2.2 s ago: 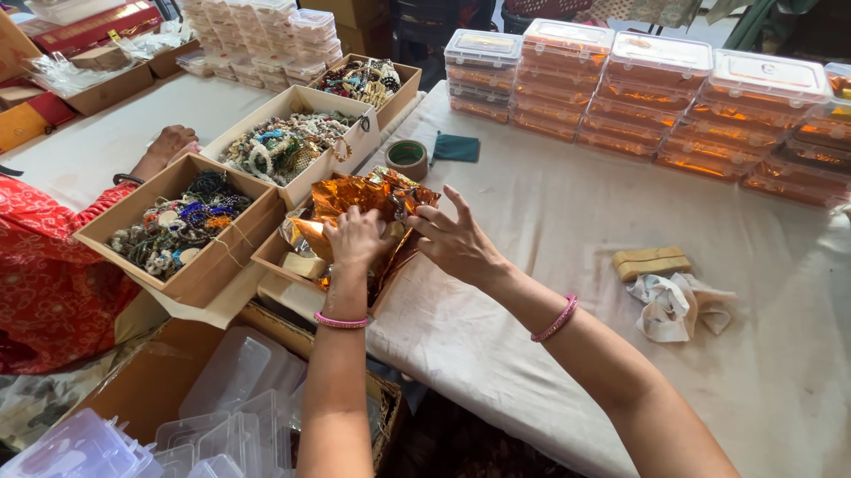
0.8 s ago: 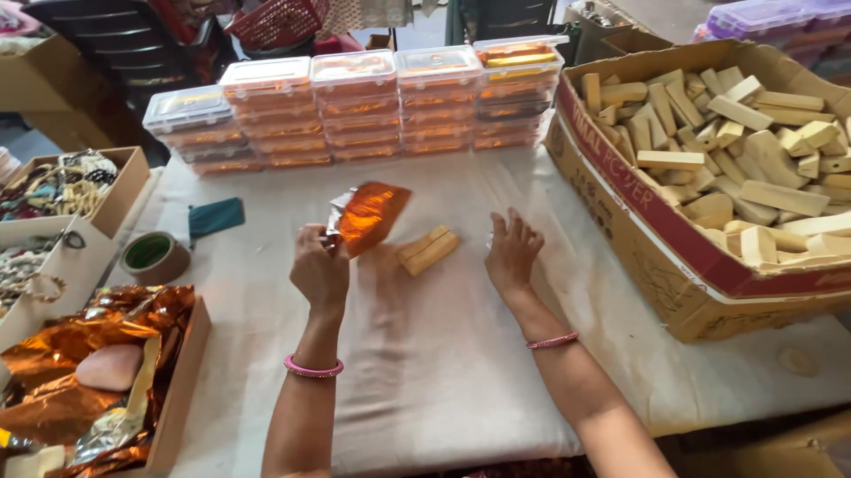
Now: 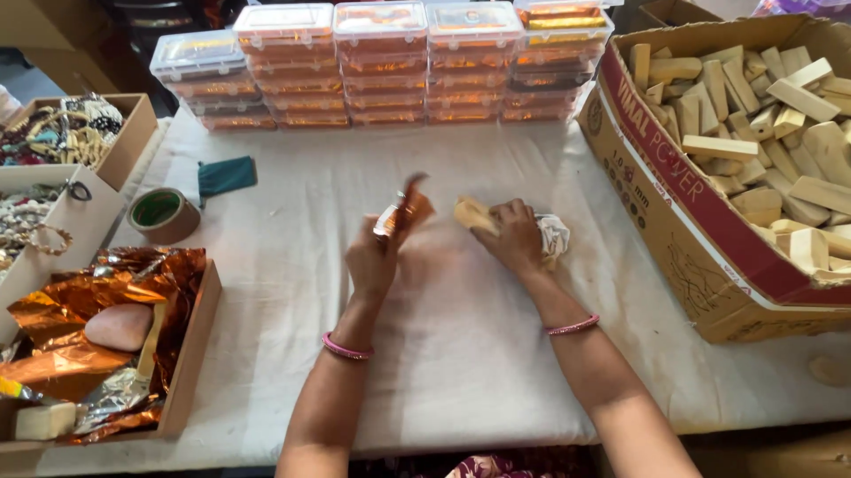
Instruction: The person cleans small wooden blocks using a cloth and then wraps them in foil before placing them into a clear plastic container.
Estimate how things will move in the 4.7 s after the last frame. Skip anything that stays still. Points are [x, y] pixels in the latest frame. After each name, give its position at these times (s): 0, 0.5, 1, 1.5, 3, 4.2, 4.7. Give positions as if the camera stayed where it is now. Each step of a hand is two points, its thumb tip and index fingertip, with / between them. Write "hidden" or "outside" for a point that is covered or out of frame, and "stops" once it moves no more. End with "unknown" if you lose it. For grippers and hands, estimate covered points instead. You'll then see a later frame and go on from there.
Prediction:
orange and silver foil sheet: [404, 212] [427, 203] [436, 235] [406, 217] [405, 220] [389, 227] [410, 230]
pair of small wooden blocks: [476, 216] [479, 213] [485, 212] [498, 229] [491, 220] [498, 226] [490, 218]
left hand: [399, 225]/[386, 222] [408, 238]/[398, 235] [422, 261]/[421, 249] [414, 247]/[395, 234] [435, 259]/[421, 243] [419, 267]/[397, 248] [431, 293]/[412, 253]
right hand: [472, 233]/[488, 213] [478, 231]/[494, 204] [465, 240]/[470, 209] [420, 294]/[414, 276] [492, 228]/[502, 211] [443, 268]/[441, 250] [487, 234]/[494, 225]

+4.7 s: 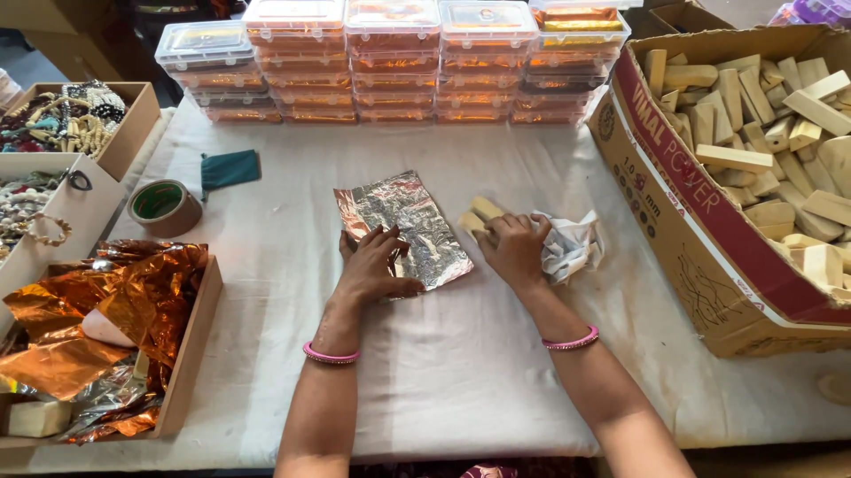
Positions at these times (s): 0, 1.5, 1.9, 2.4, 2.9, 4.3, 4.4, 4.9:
orange and silver foil sheet: [403, 228] [399, 220] [396, 222] [399, 222] [420, 218] [405, 210] [408, 207] [411, 212]
pair of small wooden blocks: [484, 219] [501, 222] [494, 233] [479, 231] [426, 248] [437, 257] [440, 256] [435, 250]
left hand: [422, 292]/[405, 251] [421, 280]/[407, 244] [421, 279]/[409, 244] [423, 279]/[408, 247] [436, 300]/[434, 248] [429, 280]/[425, 240] [428, 280]/[426, 241] [438, 278]/[420, 240]
right hand: [480, 235]/[488, 226] [515, 225]/[521, 213] [518, 219]/[523, 223] [482, 247]/[495, 226] [433, 264]/[443, 237] [439, 287]/[440, 234] [442, 293]/[443, 246] [460, 258]/[469, 252]

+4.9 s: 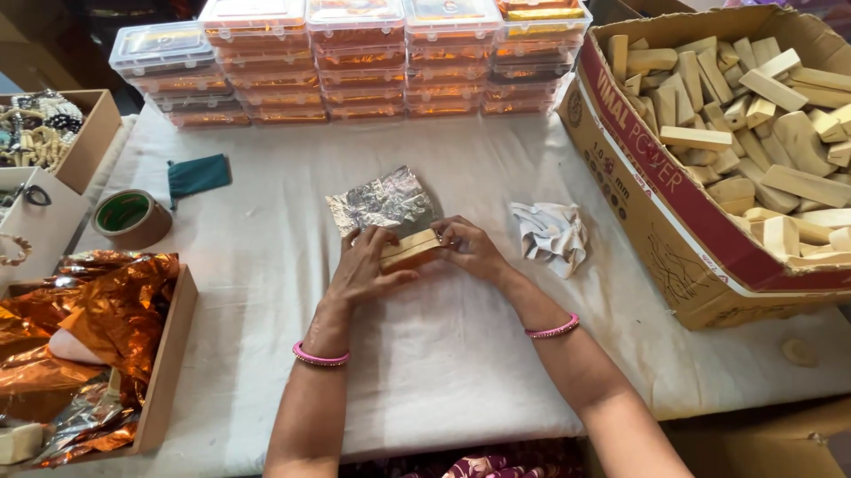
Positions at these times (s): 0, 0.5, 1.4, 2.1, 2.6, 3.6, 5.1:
orange and silver foil sheet: [386, 212] [397, 218] stops
left hand: [416, 277]/[397, 239] [403, 258]/[400, 245] [403, 252]/[403, 236] [399, 250]/[402, 243] [384, 259]/[379, 243] [379, 257]/[371, 259] [411, 250]/[400, 247]
right hand: [437, 255]/[446, 248] [436, 253]/[446, 249] [439, 243]/[446, 247] [412, 287]/[408, 263] [423, 273]/[415, 253] [429, 250]/[434, 249] [421, 274]/[416, 251]

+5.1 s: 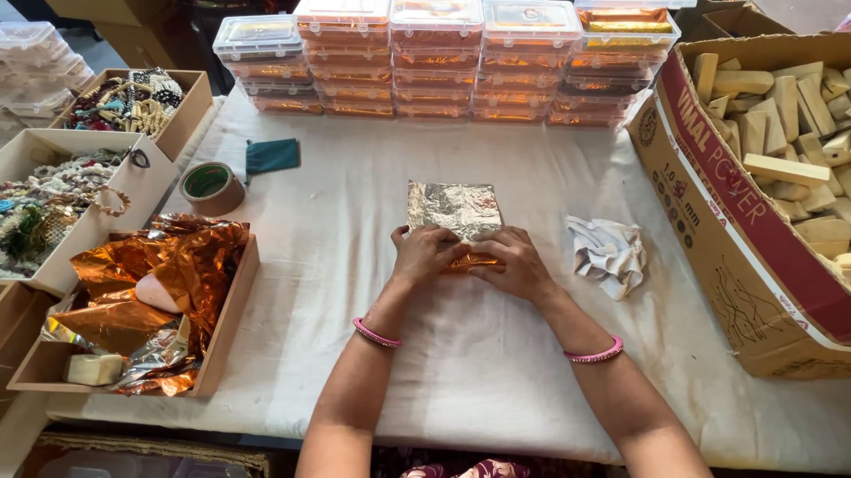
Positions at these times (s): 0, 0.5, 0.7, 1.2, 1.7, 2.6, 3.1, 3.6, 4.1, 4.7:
left hand: [466, 247]/[454, 243] [468, 235]/[455, 239] [466, 234]/[454, 230] [455, 231]/[450, 224] [461, 241]/[457, 229] [451, 245]/[458, 223] [452, 245]/[451, 225] [447, 238]/[446, 227] [445, 263]/[445, 225] [436, 253]/[441, 221]
right hand: [474, 271]/[473, 248] [476, 249]/[477, 237] [473, 242]/[476, 237] [473, 248]/[471, 226] [473, 245]/[471, 225] [483, 232]/[475, 220] [482, 238]/[484, 232] [482, 245]/[483, 231] [484, 235]/[485, 226] [483, 258]/[481, 224]

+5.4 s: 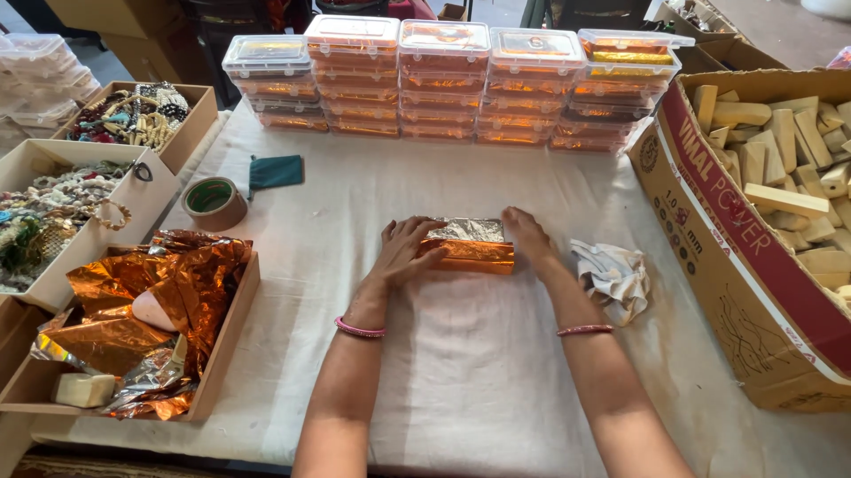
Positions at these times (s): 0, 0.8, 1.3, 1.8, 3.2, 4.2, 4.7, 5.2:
left hand: [447, 252]/[443, 225] [438, 250]/[437, 246] [437, 244]/[414, 204] [448, 248]/[444, 248] [435, 250]/[434, 244] [450, 248]/[450, 246] [450, 248]/[453, 243] outside
right hand: [500, 216]/[503, 208] [474, 241]/[484, 222] [483, 244]/[492, 220] [486, 253]/[488, 221] [472, 257]/[478, 242] [477, 253]/[467, 239] [482, 249]/[468, 234] [473, 248]/[461, 241]

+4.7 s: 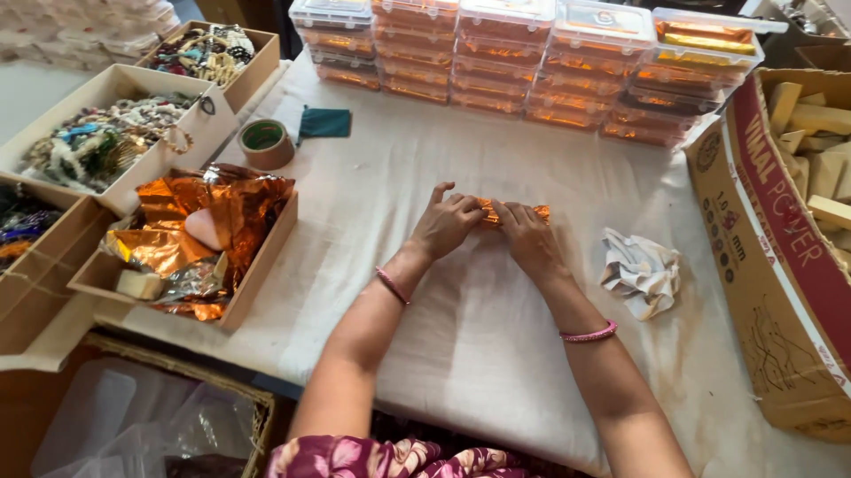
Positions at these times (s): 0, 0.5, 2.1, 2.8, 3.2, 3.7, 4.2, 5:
orange and silver foil sheet: [503, 214] [488, 210] [498, 212] [506, 210] [544, 204] [550, 207] [561, 209] [548, 187]
clear plastic container: hidden hidden hidden hidden [401, 222] [520, 286] [513, 194] [460, 190]
left hand: [476, 220]/[480, 216] outside unknown
right hand: [508, 225]/[496, 208] [499, 224]/[489, 215] [509, 221]/[497, 211] [515, 219]/[504, 209] [548, 215]/[541, 203] [552, 220]/[546, 205] [551, 219]/[548, 204] [562, 211]/[558, 196]

